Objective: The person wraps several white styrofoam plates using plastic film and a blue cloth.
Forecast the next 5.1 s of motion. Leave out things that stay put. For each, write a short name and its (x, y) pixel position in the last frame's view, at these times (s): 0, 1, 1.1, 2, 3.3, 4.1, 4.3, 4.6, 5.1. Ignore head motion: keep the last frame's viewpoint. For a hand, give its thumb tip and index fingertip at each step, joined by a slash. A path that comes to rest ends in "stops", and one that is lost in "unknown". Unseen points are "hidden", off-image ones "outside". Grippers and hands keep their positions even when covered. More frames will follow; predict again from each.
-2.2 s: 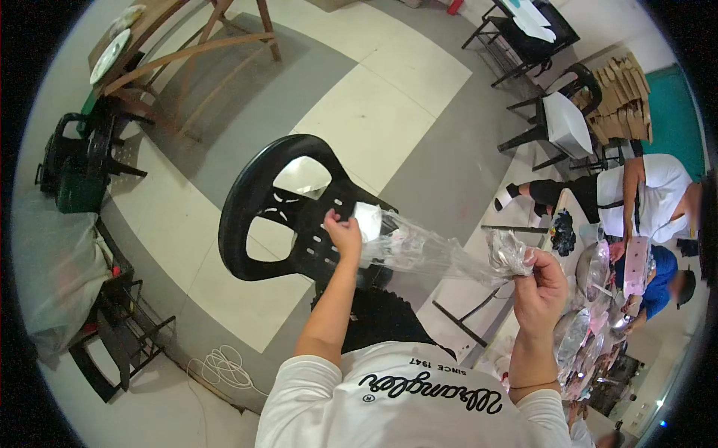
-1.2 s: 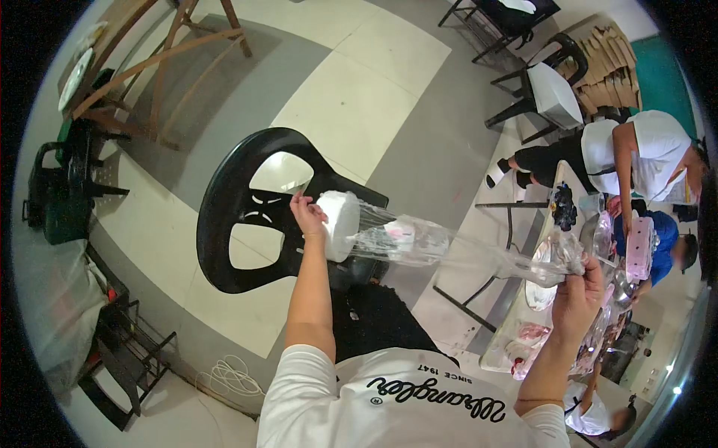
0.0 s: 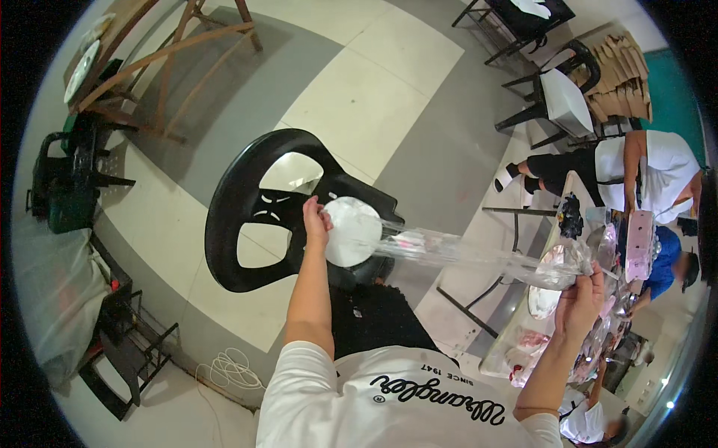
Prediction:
round white styrofoam disc: (352, 231) (383, 228) (381, 229) (393, 232) (396, 254) (386, 248) (385, 249) (384, 248) (379, 248)
clear plastic film: (473, 255) (485, 260) (489, 260) (500, 278) (455, 241) (425, 250) (422, 252) (417, 254) (415, 249)
left hand: (312, 200)/(315, 196) (348, 194)/(353, 192) (349, 195)/(354, 192) (441, 252)/(445, 222) (425, 240)/(421, 224) (419, 242)/(413, 232) (405, 237)/(398, 228) (409, 245)/(418, 244) (399, 246)/(407, 243)
right hand: (580, 276)/(586, 257) (576, 286)/(583, 265) (585, 287)/(590, 267) (579, 296)/(578, 274) (464, 248)/(462, 243) (419, 260)/(428, 244) (425, 258)/(426, 246) (425, 257)/(421, 246) (414, 253)/(416, 246)

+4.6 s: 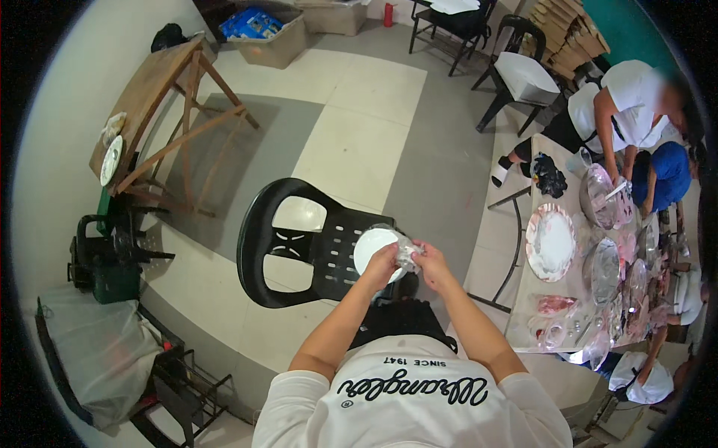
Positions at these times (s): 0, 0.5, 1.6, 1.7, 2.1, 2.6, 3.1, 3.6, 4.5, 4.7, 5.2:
round white styrofoam disc: (377, 252) (376, 255) (367, 250) (371, 250) (365, 249) (370, 246) (357, 251) (350, 251) (369, 250) (355, 241) (350, 264)
clear plastic film: (406, 251) (406, 249) (387, 252) (388, 254) (385, 251) (381, 253) (364, 251) (360, 246) stops
left hand: (396, 244)/(406, 243) (388, 246)/(399, 246) (384, 253)/(385, 248) (383, 253)/(382, 249) (374, 253)/(385, 252) (364, 254)/(377, 250) (354, 256)/(355, 251) (362, 261)/(353, 250) (369, 266)/(355, 253) (363, 267)/(348, 252) (354, 264)/(344, 257)
right hand: (412, 250)/(409, 243) (407, 252)/(410, 248) (393, 256)/(391, 251) (394, 258)/(392, 254) (388, 255)/(393, 247) (386, 248)/(388, 247) (375, 250)/(379, 240) (370, 247)/(371, 238) (367, 248)/(363, 239) (363, 245)/(360, 237) (352, 255)/(358, 235)

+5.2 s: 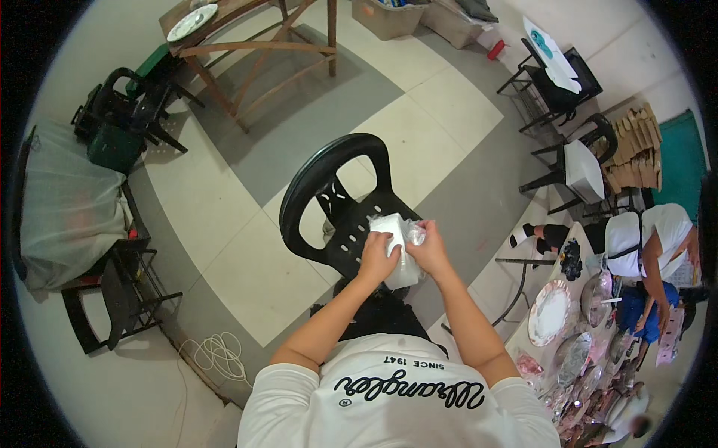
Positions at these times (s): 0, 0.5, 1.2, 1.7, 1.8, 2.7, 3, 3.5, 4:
round white styrofoam disc: (395, 248) (403, 240) (413, 247) (385, 245) (379, 247) (380, 238) stops
clear plastic film: (411, 233) (400, 236) (420, 238) (420, 241) (421, 240) (419, 229) (427, 223) (454, 211) (492, 216)
left hand: (399, 249)/(391, 238) (392, 244)/(382, 233) (381, 251)/(372, 238) (369, 252)/(362, 240) (385, 248)/(378, 230) (420, 236)/(417, 205) (421, 224)/(415, 214) (454, 221)/(453, 195) (472, 245)/(469, 227)
right hand: (407, 240)/(419, 225) (400, 245)/(400, 234) (423, 230)/(419, 221) (433, 226)/(431, 211) (433, 225)/(430, 213) (431, 225)/(430, 218) (437, 221)/(444, 207) (474, 206)/(471, 200) (515, 223)/(506, 214)

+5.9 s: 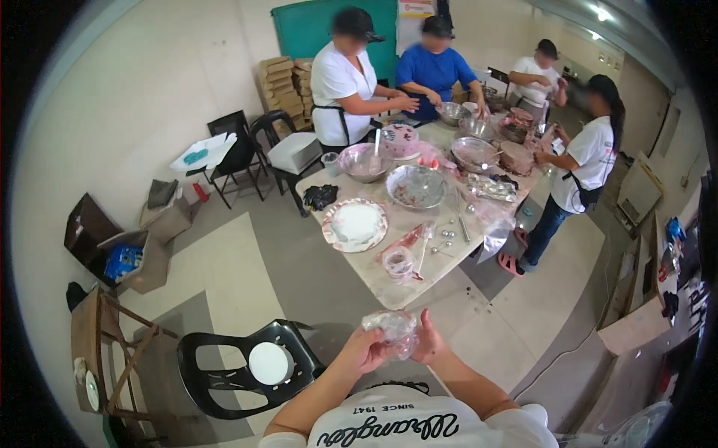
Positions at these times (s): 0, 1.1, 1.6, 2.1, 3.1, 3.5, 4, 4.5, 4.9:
clear plastic film: (393, 332) (398, 290) (365, 242) (362, 239) (393, 240) (461, 227) (464, 226) (463, 224) (464, 210)
left hand: (376, 331)/(385, 316) (402, 303)/(385, 278) (368, 254)/(363, 234) (359, 229)/(363, 231) (386, 218)/(393, 232) (337, 222)/(345, 230) (313, 232)/(315, 238) (301, 240)/(304, 246) (288, 256)/(291, 259)
right hand: (428, 307)/(393, 311) (411, 307)/(413, 273) (368, 255)/(370, 239) (361, 242)/(363, 222) (394, 239)/(400, 228) (464, 228)/(469, 222) (470, 232)/(474, 227) (464, 224)/(467, 220) (461, 213)/(462, 211)

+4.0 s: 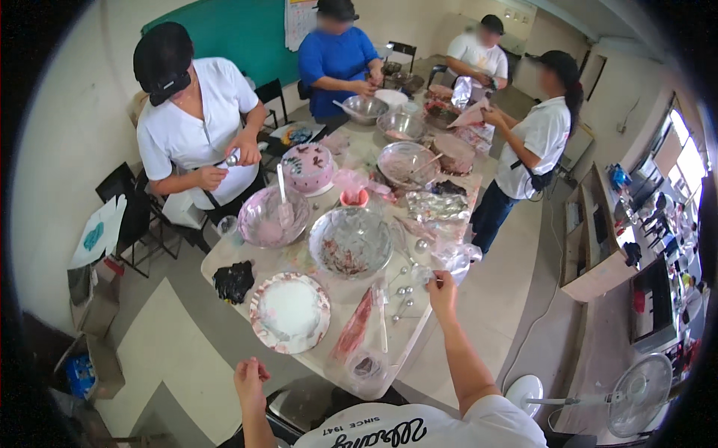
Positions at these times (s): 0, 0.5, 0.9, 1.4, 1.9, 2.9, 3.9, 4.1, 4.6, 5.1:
clear plastic film: (424, 276) (418, 267) (413, 243) hidden hidden hidden hidden hidden hidden hidden
left hand: (251, 359)/(257, 364) (242, 373)/(249, 376) (238, 394)/(242, 392) (187, 432)/(196, 426) (194, 418)/(194, 407) (237, 379)/(250, 361) (181, 330)/(178, 329) (153, 316)/(152, 321) (111, 291)/(106, 282) (84, 280)/(82, 273)
right hand: (433, 281)/(435, 273) (420, 268)/(422, 260) (411, 249)/(410, 244) (436, 238)/(434, 230) (307, 303)/(278, 311) (238, 382)/(230, 367) (175, 322)/(182, 337) (148, 308)/(157, 314) (107, 275)/(108, 276) (91, 247)/(92, 247)

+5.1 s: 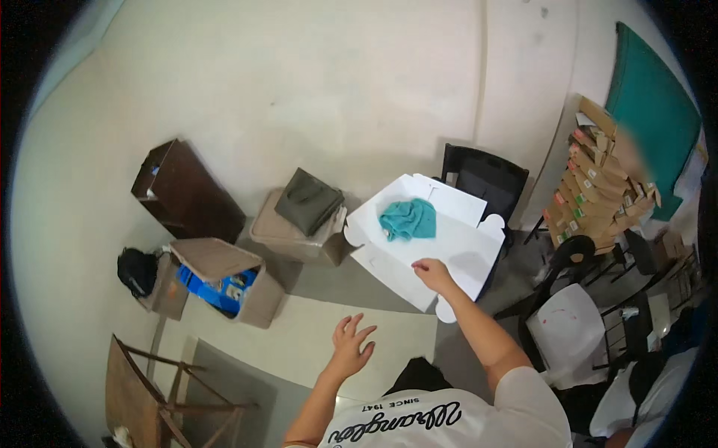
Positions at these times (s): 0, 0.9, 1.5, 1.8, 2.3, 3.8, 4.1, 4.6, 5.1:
turquoise blue cloth: (408, 220) (410, 233) (405, 414) outside outside outside (520, 369) (503, 323) (512, 328)
left hand: (372, 347)/(374, 330) (403, 215)/(417, 227) (444, 409)/(436, 435) outside outside outside (515, 415)/(535, 377) (518, 307)/(529, 315) (528, 302)/(526, 307)
right hand: (414, 271)/(413, 267) (398, 202)/(396, 212) (427, 432)/(423, 421) outside outside outside (548, 399)/(529, 368) (531, 328)/(517, 316) (493, 332)/(501, 317)

